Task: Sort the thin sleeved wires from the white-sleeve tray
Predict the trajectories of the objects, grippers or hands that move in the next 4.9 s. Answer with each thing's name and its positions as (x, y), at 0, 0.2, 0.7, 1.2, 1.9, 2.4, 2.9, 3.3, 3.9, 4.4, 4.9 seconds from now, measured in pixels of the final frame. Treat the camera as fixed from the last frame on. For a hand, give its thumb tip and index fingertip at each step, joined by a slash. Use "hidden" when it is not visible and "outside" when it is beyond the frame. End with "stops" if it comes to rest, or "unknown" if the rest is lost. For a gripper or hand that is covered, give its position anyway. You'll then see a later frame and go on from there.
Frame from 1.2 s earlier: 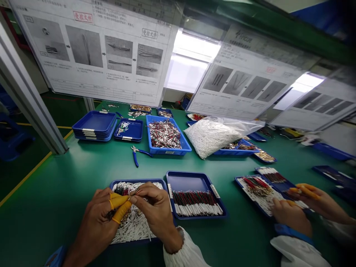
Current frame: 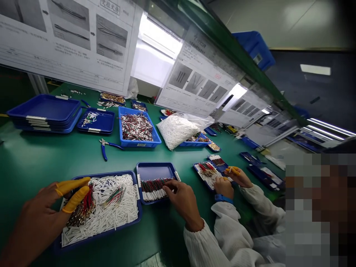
bunch of red and black wires with metal terminals: (82, 207) (79, 208) (78, 212) (74, 212) (74, 210) (69, 210) (69, 211) (75, 216) (76, 209) (76, 210) (74, 207)
thin two-lead wire: hidden hidden hidden (104, 194) (98, 196) (95, 194) (100, 193) (102, 194) (91, 179) (91, 177) (94, 189)
left hand: (80, 193)/(81, 181) (83, 191)/(85, 181) (86, 191)/(90, 182) (86, 193)/(91, 183) (88, 194)/(94, 192) (90, 197)/(91, 199) (92, 199)/(92, 202) (96, 202)/(93, 210) (83, 194)/(87, 190) (81, 191)/(87, 187) (87, 197)/(92, 189)
right hand: (166, 185)/(164, 186) (160, 183)/(158, 184) (102, 209)/(97, 204) (111, 183)/(107, 179) (101, 186)/(99, 179) (103, 176)/(103, 187) (106, 175)/(103, 183) (106, 173)/(108, 185) (110, 192)/(108, 196) (109, 186)/(105, 191) (95, 194)/(91, 195)

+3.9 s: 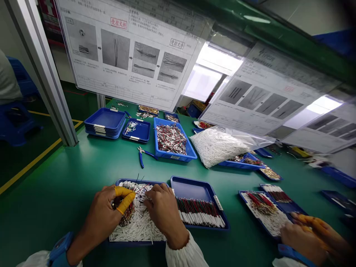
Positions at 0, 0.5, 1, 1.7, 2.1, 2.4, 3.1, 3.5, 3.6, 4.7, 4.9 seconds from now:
thin two-lead wire: (136, 185) (136, 183) (139, 195) (138, 186) (139, 187) (140, 187) (139, 187) (141, 193) (142, 194) (143, 200) (143, 200)
small white sleeve: hidden hidden hidden (143, 193) (160, 182) (159, 184) (155, 186) (160, 183) (161, 184) (158, 188) (157, 189)
left hand: (130, 197)/(132, 194) (129, 194)/(132, 191) (133, 201)/(137, 195) (133, 195)/(135, 193) (136, 198)/(136, 194) (135, 198)/(136, 194) (134, 197)/(135, 193) (137, 201)/(137, 197) (137, 201)/(137, 198) (140, 206)/(141, 204) (139, 206)/(141, 204)
right hand: (147, 200)/(145, 203) (149, 195)/(146, 199) (139, 200)/(137, 200) (144, 192)/(143, 192) (161, 183)/(159, 182) (159, 184)/(159, 182) (155, 186)/(152, 182) (161, 184)/(159, 181) (161, 184)/(158, 181) (161, 184)/(158, 183) (159, 185)/(157, 183)

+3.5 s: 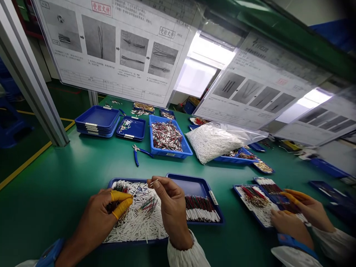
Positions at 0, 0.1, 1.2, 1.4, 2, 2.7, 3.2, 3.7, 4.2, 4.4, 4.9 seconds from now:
bunch of red and black wires with metal terminals: (114, 207) (114, 207) (116, 212) (116, 212) (117, 209) (114, 210) (112, 208) (113, 208) (109, 212) (114, 211) (118, 209)
thin two-lead wire: (135, 192) (136, 193) (137, 199) (137, 199) (133, 196) (138, 195) (137, 191) (138, 189) (133, 193) (131, 194) (197, 203)
small white sleeve: (154, 182) (154, 182) (151, 187) (150, 187) (155, 182) (140, 191) (136, 196) (133, 195) (129, 196) (129, 196) (199, 214)
left hand: (130, 200)/(131, 197) (131, 200)/(131, 197) (133, 205)/(135, 204) (133, 205)/(135, 203) (130, 199)/(131, 197) (133, 204)/(135, 198) (130, 201)/(132, 197) (131, 201)/(132, 194) (128, 199)/(130, 198) (127, 200)/(126, 199) (130, 203)/(126, 189)
right hand: (155, 182)/(152, 179) (154, 182)/(152, 179) (153, 183)/(151, 181) (152, 184)/(150, 182) (157, 181)/(152, 173) (139, 190)/(139, 198) (139, 190)/(136, 190) (136, 191)/(134, 198) (131, 195)/(131, 196) (129, 194)/(128, 199) (196, 201)/(198, 212)

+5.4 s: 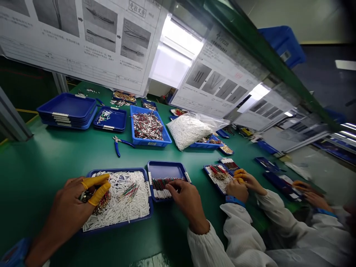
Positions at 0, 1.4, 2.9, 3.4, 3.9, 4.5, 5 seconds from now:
bunch of red and black wires with metal terminals: (97, 199) (95, 197) hidden hidden (73, 192) (95, 198) (91, 197)
right hand: (169, 184)/(167, 186) (122, 187)/(116, 185) unknown

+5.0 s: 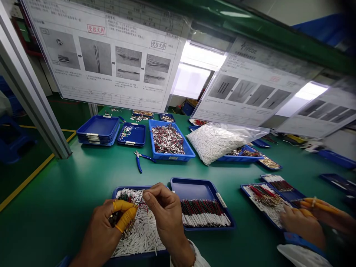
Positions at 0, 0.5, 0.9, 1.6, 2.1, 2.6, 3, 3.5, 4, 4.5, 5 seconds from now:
thin two-lead wire: (141, 202) (142, 206) (136, 192) (137, 194) (137, 193) (137, 194) (137, 194) (140, 204) (140, 203) (139, 205) (139, 201)
small white sleeve: hidden hidden hidden (154, 189) (158, 188) (155, 191) (147, 196) (156, 188) (153, 189) (153, 190) (148, 196)
left hand: (135, 211)/(135, 211) (140, 215)/(139, 217) (131, 205)/(131, 204) (132, 207)/(132, 204) (132, 207)/(132, 203) (131, 207)/(132, 203) (130, 207)/(133, 203) (134, 209)/(136, 207) stops
right hand: (144, 192)/(143, 200) (143, 194)/(147, 204) (161, 201)/(153, 199) (154, 189)/(152, 191) (157, 189)/(153, 189) (154, 191)/(150, 191) (147, 195)/(144, 195) (155, 188)/(154, 184) (153, 189)/(151, 186) (153, 191)/(150, 187) (150, 194)/(147, 195)

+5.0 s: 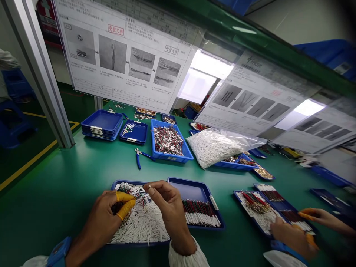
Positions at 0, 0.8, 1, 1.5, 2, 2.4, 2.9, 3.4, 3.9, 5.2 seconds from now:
small white sleeve: (147, 189) (155, 184) (153, 185) (153, 186) hidden hidden hidden hidden hidden hidden
small white sleeve: hidden hidden hidden hidden hidden hidden hidden (149, 193) (157, 186) (136, 195)
right hand: (149, 188)/(146, 188) (154, 185)/(153, 184) (152, 186)/(151, 185) (152, 187)/(150, 187) (158, 185)/(156, 181) (151, 195)/(147, 195) (151, 196)/(146, 197) (150, 191)/(150, 196) (160, 181)/(159, 185) (136, 197)/(135, 191)

